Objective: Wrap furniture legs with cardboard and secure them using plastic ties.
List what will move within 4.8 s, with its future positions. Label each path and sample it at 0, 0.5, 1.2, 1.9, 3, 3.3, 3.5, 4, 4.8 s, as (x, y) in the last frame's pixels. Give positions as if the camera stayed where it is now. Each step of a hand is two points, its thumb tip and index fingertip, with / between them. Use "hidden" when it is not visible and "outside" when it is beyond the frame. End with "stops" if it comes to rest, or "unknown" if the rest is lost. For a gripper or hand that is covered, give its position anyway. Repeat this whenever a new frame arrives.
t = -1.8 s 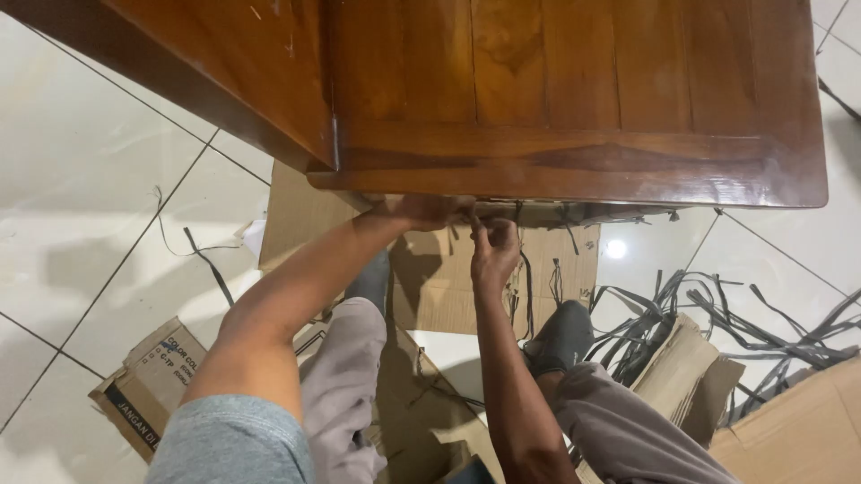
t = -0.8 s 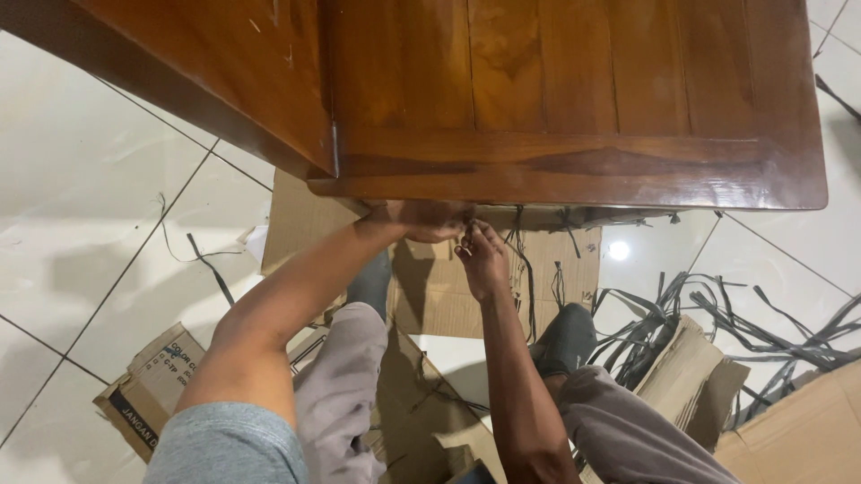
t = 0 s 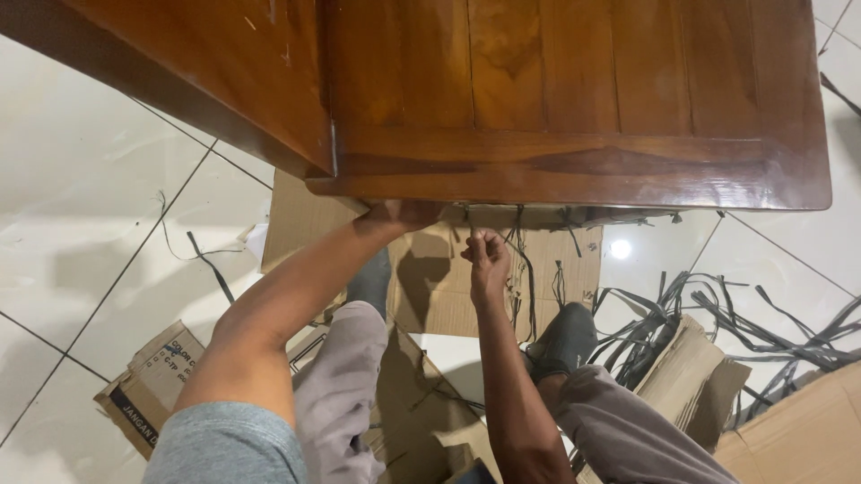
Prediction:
left hand: (445, 180)/(472, 192) (463, 204)/(471, 196) (469, 220)/(471, 229) (459, 213)/(469, 202) (468, 214)/(468, 207) (467, 213)/(464, 202) (468, 211)/(466, 202) (466, 212)/(462, 205) (459, 203)/(463, 199)
right hand: (478, 232)/(478, 237) (477, 237)/(475, 243) (468, 227)/(468, 217) (477, 221)/(470, 220) (471, 219)/(474, 214) (472, 221)/(473, 216) (472, 221)/(469, 216) (466, 222)/(468, 216) (470, 232)/(468, 232)

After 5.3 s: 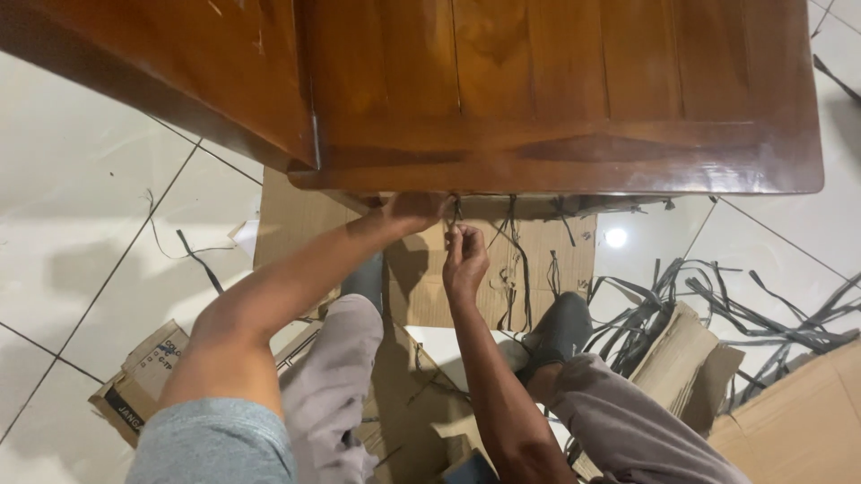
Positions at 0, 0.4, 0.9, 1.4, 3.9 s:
short black plastic tie: hidden hidden outside outside (347, 319)
left hand: (452, 199)/(454, 186) (413, 206)/(441, 182) (474, 238)/(480, 234) (472, 283)/(474, 278) (399, 200)/(408, 172)
right hand: (458, 229)/(456, 231) (461, 251)/(459, 255) (516, 273)/(518, 270) (535, 274)/(544, 264) (427, 229)/(426, 242)

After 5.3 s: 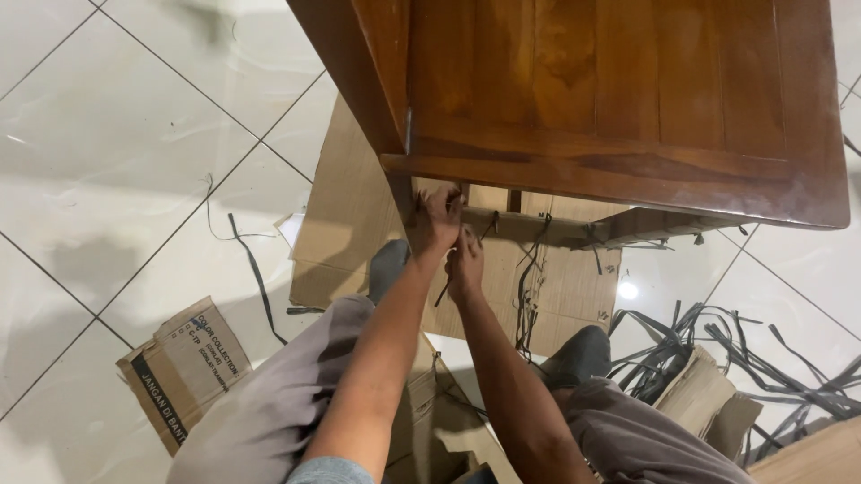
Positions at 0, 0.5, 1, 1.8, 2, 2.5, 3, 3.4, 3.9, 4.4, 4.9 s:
short black plastic tie: (452, 255) (457, 226) (467, 215) (469, 218) (469, 216) (471, 211) (460, 213) stops
left hand: (462, 197)/(459, 203) (465, 198)/(463, 201) (460, 198)/(468, 205) (469, 231)/(470, 212) (471, 229)/(474, 214) (470, 216)/(470, 210) (467, 214)/(467, 207) (466, 215)/(459, 210) (459, 204)/(465, 202) (456, 176)/(457, 199) (463, 184)/(458, 208)
right hand: (463, 229)/(455, 236) (459, 242)/(459, 237) (467, 240)/(462, 235) (469, 227)/(470, 228) (471, 223)/(474, 224) (474, 222)/(476, 222) (463, 229)/(465, 226) (468, 220)/(462, 230) (466, 217)/(466, 221) (466, 233)/(466, 239) (474, 230)/(473, 225)

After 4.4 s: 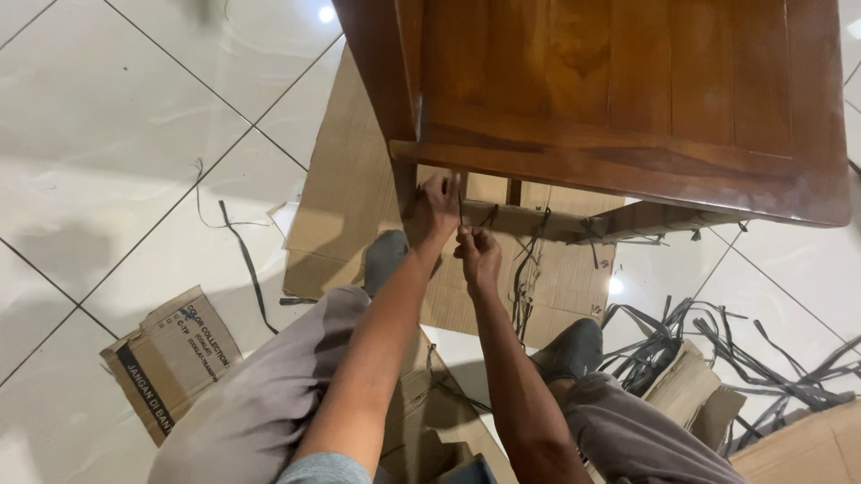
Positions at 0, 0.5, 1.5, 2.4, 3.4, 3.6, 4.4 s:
left hand: (456, 170)/(455, 193) (464, 178)/(457, 203) (470, 210)/(472, 209) (471, 209)/(467, 208) (467, 207)/(467, 209) (466, 206)/(467, 207) (464, 200)/(458, 200)
right hand: (463, 228)/(463, 234) (472, 225)/(471, 220) (475, 213)/(471, 215) (475, 216)/(474, 213) (473, 217)/(468, 213) stops

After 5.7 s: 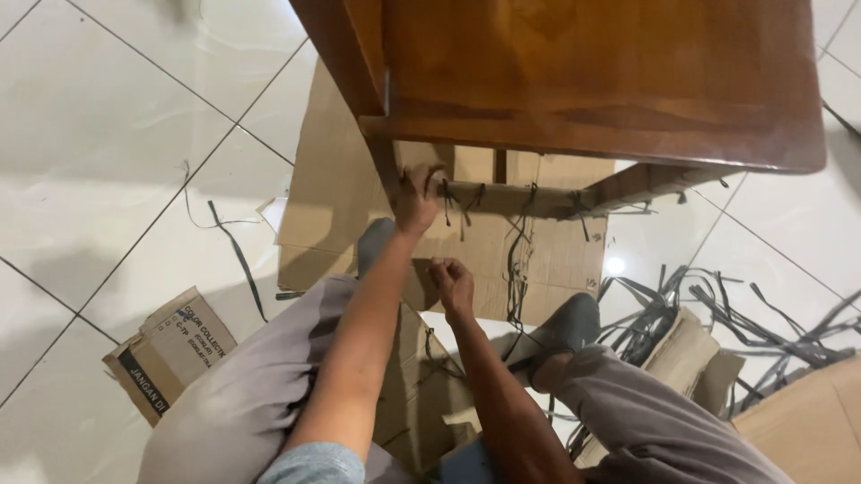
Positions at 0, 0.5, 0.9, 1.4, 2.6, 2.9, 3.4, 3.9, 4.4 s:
wooden chair: (549, 87) (549, 87) (549, 87) (549, 87) (549, 87) (555, 98) (588, 103) (590, 22) (630, 37)
long black plastic tie: (511, 269) (511, 269) (511, 269) (519, 265) (467, 343) stops
large flat cardboard sheet: (457, 168) (457, 168) (457, 168) (457, 168) (457, 168) (457, 168) (457, 168) (465, 134) (488, 138)
left hand: (442, 173)/(440, 176) (427, 214)/(426, 180) (453, 260)/(458, 251) (463, 264)/(466, 257) (467, 249)/(466, 247) (388, 169)/(355, 142) (390, 28)/outside outside (464, 17)/outside
right hand: (434, 260)/(438, 268) (452, 281)/(453, 283) (455, 297)/(459, 294) (499, 284)/(501, 274) (498, 282)/(500, 271) (599, 155)/(615, 161) (644, 93)/(620, 122) (641, 10)/(634, 40) outside/(653, 9)

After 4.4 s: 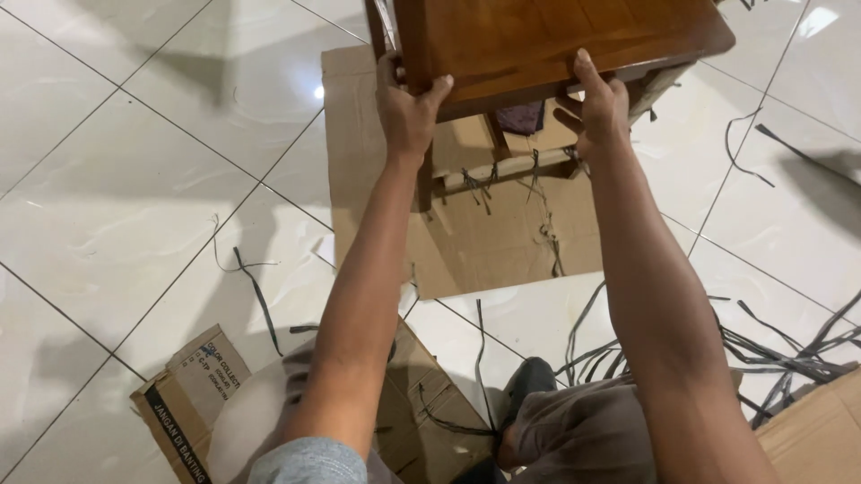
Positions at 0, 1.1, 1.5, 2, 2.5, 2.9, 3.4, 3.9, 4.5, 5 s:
wooden chair: (531, 60) (547, 66) (552, 68) (556, 93) (587, 139) stops
large flat cardboard sheet: (471, 161) (479, 165) (479, 166) (490, 190) stops
folded cardboard strip: (673, 352) (673, 352) (673, 352) (673, 352) (673, 352) (673, 352) (663, 382) (662, 384) (653, 385) (722, 349)
left hand: (446, 82)/(412, 52) (487, 112)/(454, 85) (485, 112)/(451, 84) (474, 172)/(444, 155) (495, 321)/(488, 308) (531, 337)/(527, 326) (534, 345)/(533, 338) (533, 352)/(531, 342) (527, 359)/(524, 345) (546, 350)/(545, 336)
right hand: (584, 57)/(573, 75) (611, 57)/(613, 63) (615, 58)/(609, 65) (530, 136)/(534, 128) (514, 315)/(521, 305) (543, 341)/(542, 338) (633, 395)/(666, 419) (615, 399)/(659, 416) (618, 398)/(648, 415) (669, 346)/(683, 348)

